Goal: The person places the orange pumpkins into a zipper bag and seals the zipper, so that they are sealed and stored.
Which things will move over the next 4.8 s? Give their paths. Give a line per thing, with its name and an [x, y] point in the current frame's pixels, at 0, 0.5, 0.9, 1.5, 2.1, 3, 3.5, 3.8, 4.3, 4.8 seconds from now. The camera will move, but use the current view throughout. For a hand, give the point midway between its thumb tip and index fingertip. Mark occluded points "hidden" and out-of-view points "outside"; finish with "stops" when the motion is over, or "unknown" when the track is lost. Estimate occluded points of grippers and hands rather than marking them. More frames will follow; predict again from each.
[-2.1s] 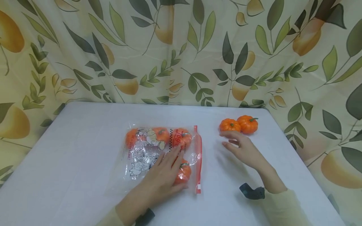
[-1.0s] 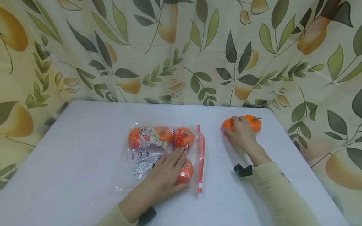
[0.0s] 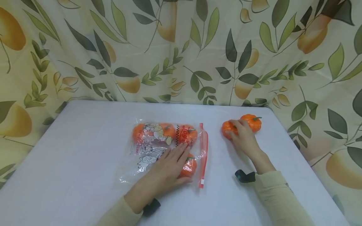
small orange pumpkin: [231, 129] [230, 132] [229, 138] [227, 140] [218, 148] [208, 163] [199, 162] [197, 162] [192, 163] [188, 164]
right hand: [235, 127] [234, 131] [232, 136] [230, 138] [222, 146] [217, 159] [211, 157] [211, 158] [206, 160] [203, 162]

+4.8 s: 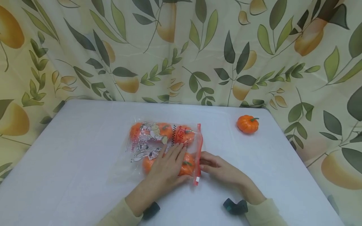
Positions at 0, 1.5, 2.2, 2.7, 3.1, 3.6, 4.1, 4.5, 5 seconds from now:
right hand: [201, 162] [239, 133] [251, 123] [250, 122] [249, 124] stops

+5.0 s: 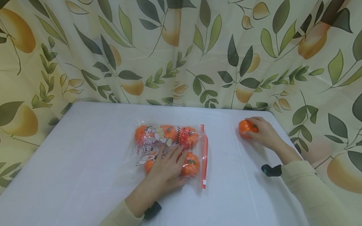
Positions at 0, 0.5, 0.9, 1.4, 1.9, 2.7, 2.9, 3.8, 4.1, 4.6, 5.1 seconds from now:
small orange pumpkin: [248, 129] [246, 130] [241, 133] [230, 140] [220, 148] [208, 158] [207, 159] [197, 161] [195, 162] [193, 163] [193, 156]
left hand: [195, 164] [194, 163] [193, 162] [193, 162] [192, 164] [194, 164] [196, 164] [200, 163] [201, 163] [201, 163] [208, 172]
right hand: [251, 127] [249, 128] [244, 132] [233, 139] [224, 148] [217, 157] [217, 156] [209, 159] [207, 161] [206, 161] [210, 156]

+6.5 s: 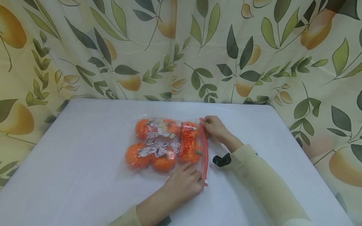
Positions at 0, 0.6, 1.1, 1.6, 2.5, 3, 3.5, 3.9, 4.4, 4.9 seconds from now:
left hand: [209, 183] [211, 176] [205, 178] [205, 177] [205, 174] [204, 175] [203, 175] [204, 175] [205, 176] [203, 171]
right hand: [207, 124] [207, 123] [208, 123] [209, 123] [208, 153] [206, 163] [208, 166] [209, 169] [211, 165] [209, 168]

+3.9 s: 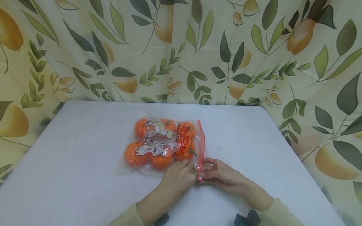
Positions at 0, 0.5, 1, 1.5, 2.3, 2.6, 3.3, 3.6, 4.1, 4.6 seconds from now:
right hand: [205, 167] [206, 164] [205, 166] [206, 161] [207, 153] [206, 159] [205, 146] [204, 142] [204, 133] [204, 127]

